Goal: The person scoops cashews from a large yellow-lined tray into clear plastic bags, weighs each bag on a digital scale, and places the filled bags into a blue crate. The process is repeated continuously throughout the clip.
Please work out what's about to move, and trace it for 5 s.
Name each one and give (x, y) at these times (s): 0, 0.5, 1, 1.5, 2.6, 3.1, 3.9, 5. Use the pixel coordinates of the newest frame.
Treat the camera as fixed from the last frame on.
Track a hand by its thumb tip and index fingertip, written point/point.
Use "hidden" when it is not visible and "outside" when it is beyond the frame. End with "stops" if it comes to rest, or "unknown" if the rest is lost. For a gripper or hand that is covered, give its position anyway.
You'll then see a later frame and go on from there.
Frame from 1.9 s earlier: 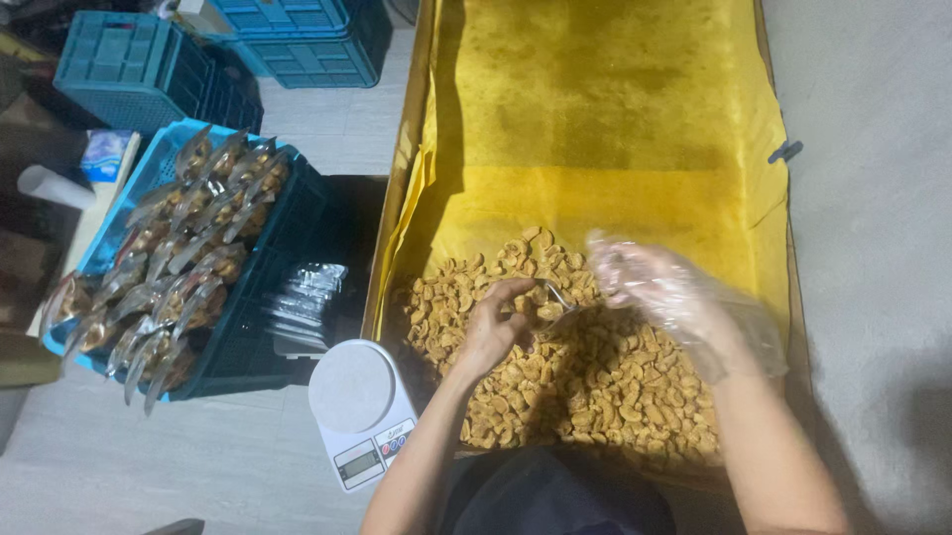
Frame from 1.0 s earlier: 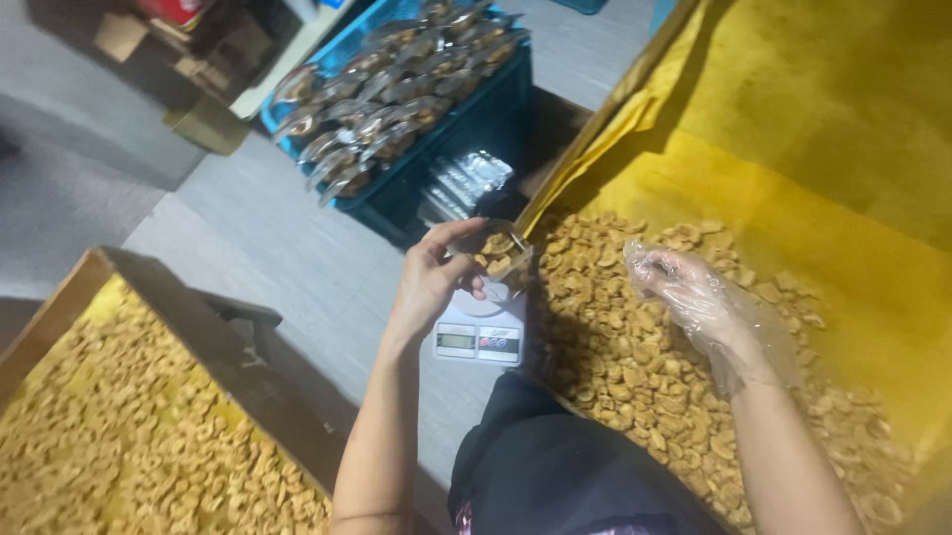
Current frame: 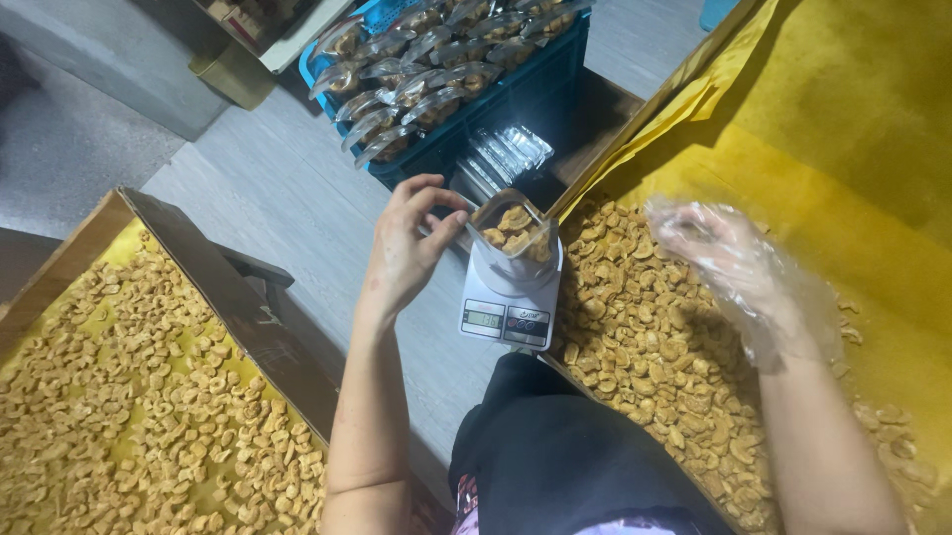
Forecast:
clear plastic pouch: (515, 241) (504, 244) (513, 241) (511, 244) (511, 244) (516, 241) (635, 149) (655, 226)
left hand: (464, 215)/(460, 202) (477, 224)/(468, 182) (482, 219)/(467, 179) (468, 214)/(453, 174) (467, 216)/(444, 164) (485, 260)/(483, 217) (609, 81)/(615, 92) (655, 159)/(639, 145)
right hand: (660, 236)/(653, 229) (522, 221)/(477, 213) (530, 217)/(505, 210) (568, 230)/(566, 202) (668, 224)/(657, 146) (664, 199)/(640, 162) (691, 226)/(683, 218) (696, 289)/(669, 294)

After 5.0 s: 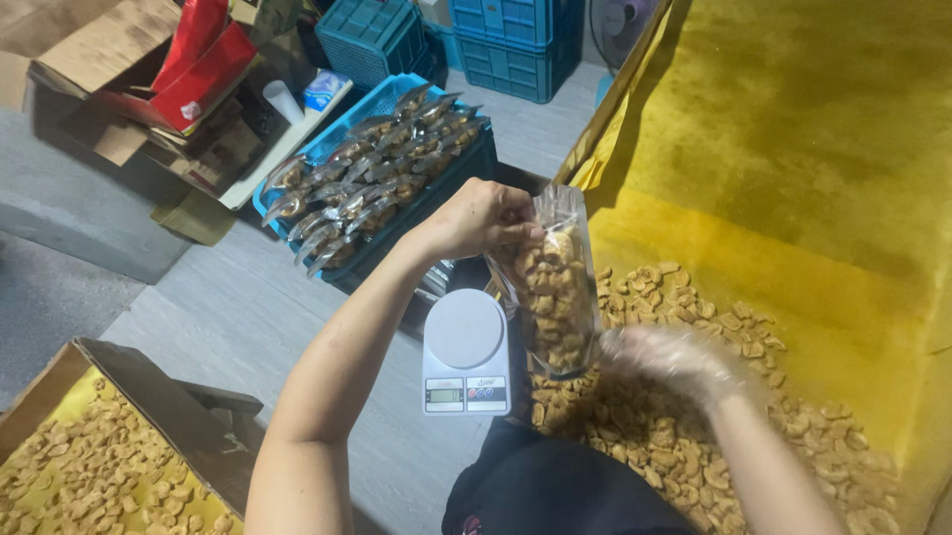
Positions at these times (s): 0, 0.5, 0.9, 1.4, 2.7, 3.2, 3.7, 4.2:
clear plastic pouch: (553, 285) (574, 395) (577, 410) (579, 404) (589, 398) (589, 402) (575, 410) (467, 337)
left hand: (538, 234)/(527, 226) (565, 294)/(573, 309) (551, 375)/(573, 383) (549, 324)/(559, 326) (580, 317)/(583, 299) (584, 340)/(591, 334) (525, 347)/(513, 318) (444, 316)/(459, 297)
right hand: (619, 334)/(601, 343) (622, 320)/(579, 294) (598, 356)/(577, 309) (614, 345)/(585, 304) (619, 327)/(606, 314) (624, 329)/(618, 330) (598, 335)/(598, 348) (559, 287)/(546, 274)

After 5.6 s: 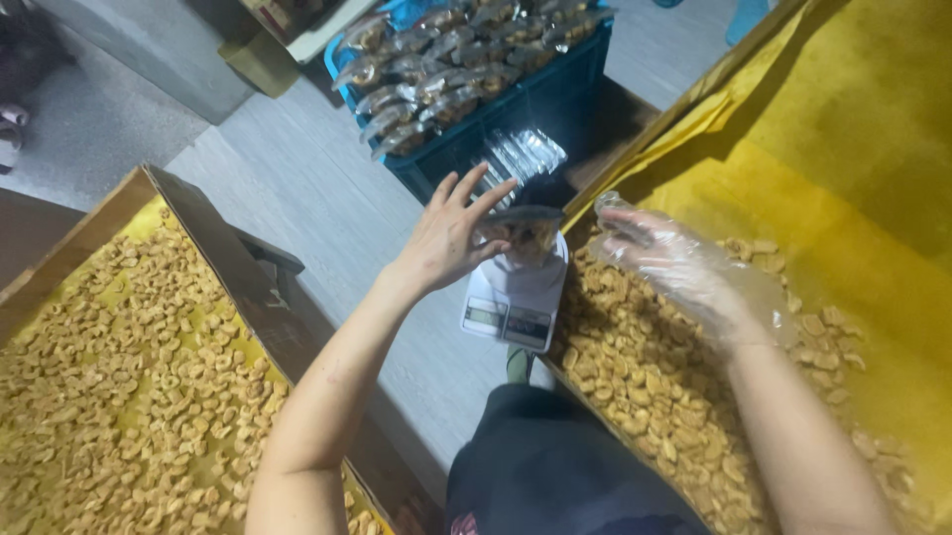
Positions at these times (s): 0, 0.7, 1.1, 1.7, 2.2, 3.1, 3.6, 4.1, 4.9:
clear plastic pouch: (522, 238) outside (420, 1) outside outside outside hidden hidden hidden
clear plastic pouch: hidden hidden hidden hidden (502, 188) (522, 176) (788, 252) (820, 294) (801, 294)
left hand: (504, 247)/(514, 180) outside outside (509, 179)/(503, 181) (505, 175)/(487, 182) (523, 186)/(527, 189) (750, 291)/(747, 283) (771, 316)/(799, 299) (721, 246)/(715, 213)
right hand: (608, 244)/(600, 212) outside outside (569, 96)/(573, 83) (578, 149)/(580, 147) (630, 188)/(629, 178) (777, 294)/(758, 307) (825, 319)/(804, 315) (880, 356)/(858, 336)

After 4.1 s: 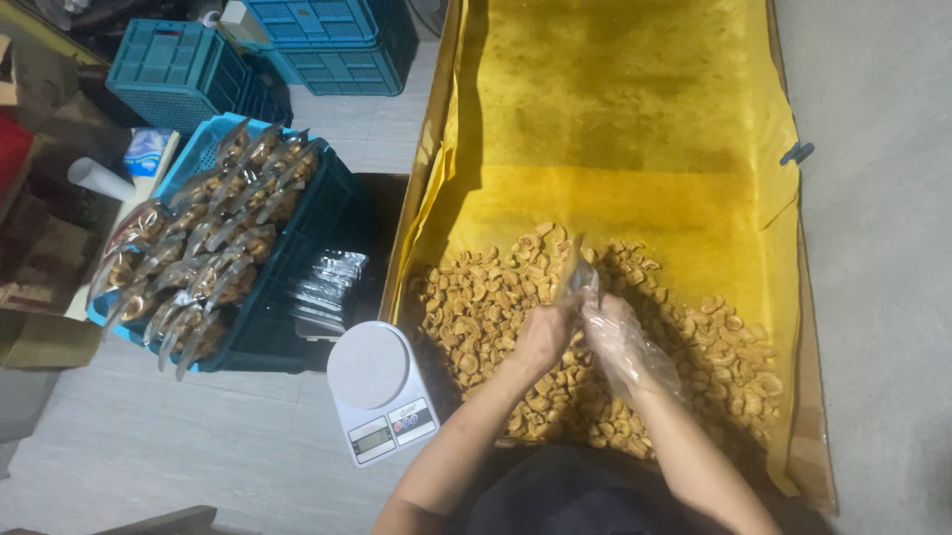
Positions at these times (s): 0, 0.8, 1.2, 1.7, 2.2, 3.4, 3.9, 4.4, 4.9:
clear plastic pouch: (576, 279) (552, 296) (551, 300) (542, 289) (547, 296) (444, 325) (471, 330) (524, 332) (582, 315)
handful of cashews: hidden hidden hidden hidden hidden hidden hidden (589, 324) (603, 293)
left hand: (563, 314)/(572, 289) (484, 293)/(473, 266) (483, 288)/(480, 295) (478, 271)/(477, 279) (491, 288)/(490, 277) (421, 342)/(431, 300) (450, 345)/(464, 306) (516, 346)/(520, 304) (586, 341)/(564, 287)
right hand: (586, 298)/(575, 303) (611, 315)/(599, 305) (628, 314)/(603, 313) (599, 320)/(598, 315) (604, 285)/(571, 302) (530, 408)/(533, 354) (548, 390)/(546, 350) (581, 319)/(583, 294) (598, 276)/(612, 269)

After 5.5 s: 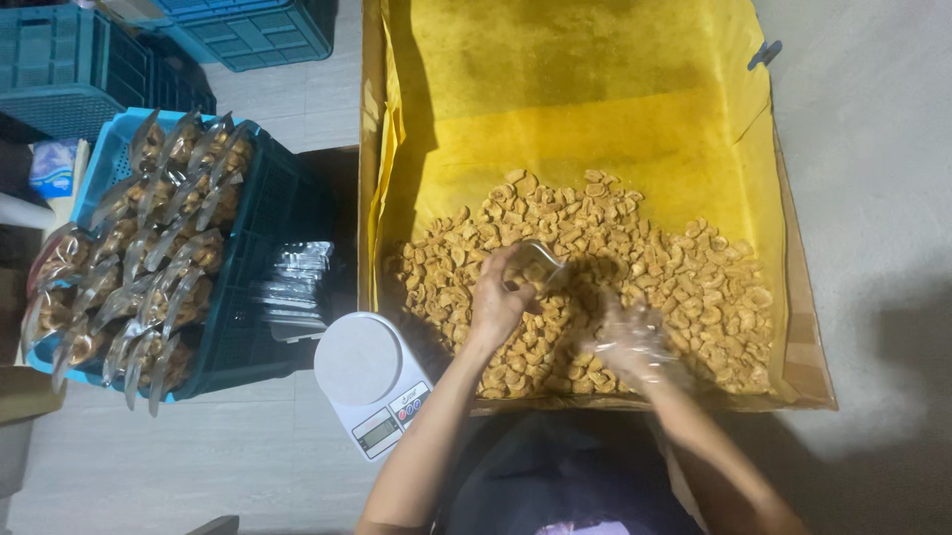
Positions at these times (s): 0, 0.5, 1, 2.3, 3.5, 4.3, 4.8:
clear plastic pouch: (534, 270) (501, 279) (512, 280) (546, 281) (559, 258) (546, 269) (527, 284)
handful of cashews: hidden hidden hidden hidden (578, 239) (554, 260) hidden
left hand: (528, 294)/(518, 247) (496, 303)/(484, 258) (506, 309)/(494, 254) (538, 306)/(545, 260) (563, 286)/(547, 228) (536, 280)/(541, 234) (502, 295)/(515, 262)
right hand: (571, 336)/(616, 294) (567, 362)/(580, 314) (581, 330)/(574, 315) (712, 216)/(750, 188) (595, 206)/(585, 193) (600, 206)/(577, 217) (623, 190)/(618, 194)

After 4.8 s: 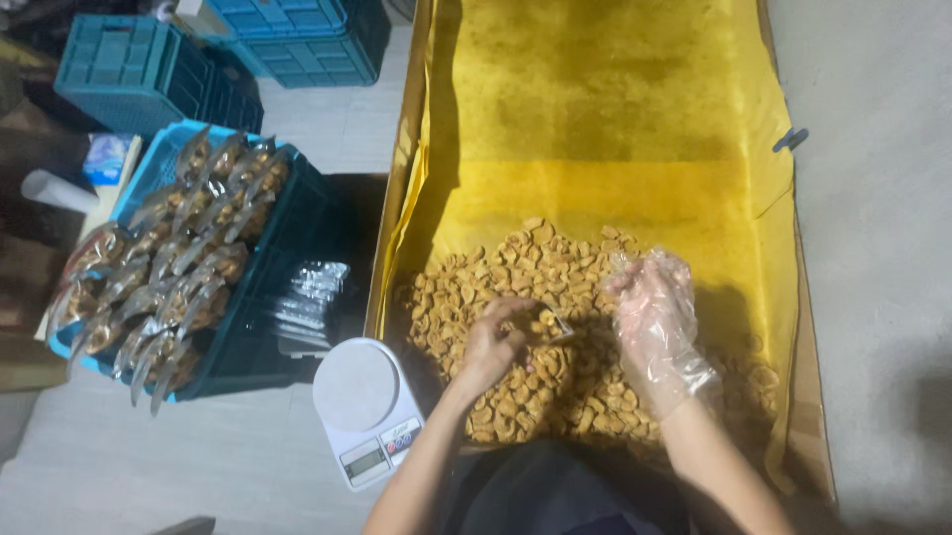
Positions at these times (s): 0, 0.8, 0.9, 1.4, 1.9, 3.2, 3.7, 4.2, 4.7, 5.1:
clear plastic pouch: (544, 325) (491, 324) (498, 330) (504, 329) (414, 363) (287, 420) (316, 347) (439, 220) (459, 242) (434, 271)
left hand: (518, 332)/(535, 302) (468, 346)/(475, 305) (470, 348)/(474, 296) (481, 348)/(493, 310) (382, 387)/(388, 340) (280, 438)/(238, 400) (279, 347)/(279, 333) (385, 198)/(375, 200) (421, 222)/(407, 225) (418, 245)/(405, 240)
right hand: (652, 251)/(647, 254) (601, 318)/(609, 334) (593, 305)/(594, 317) (552, 279)/(540, 264) (530, 294)/(524, 282) (477, 334)/(472, 321) (485, 328)/(480, 318) (514, 272)/(501, 272) (528, 278)/(513, 258) (531, 300)/(506, 325)

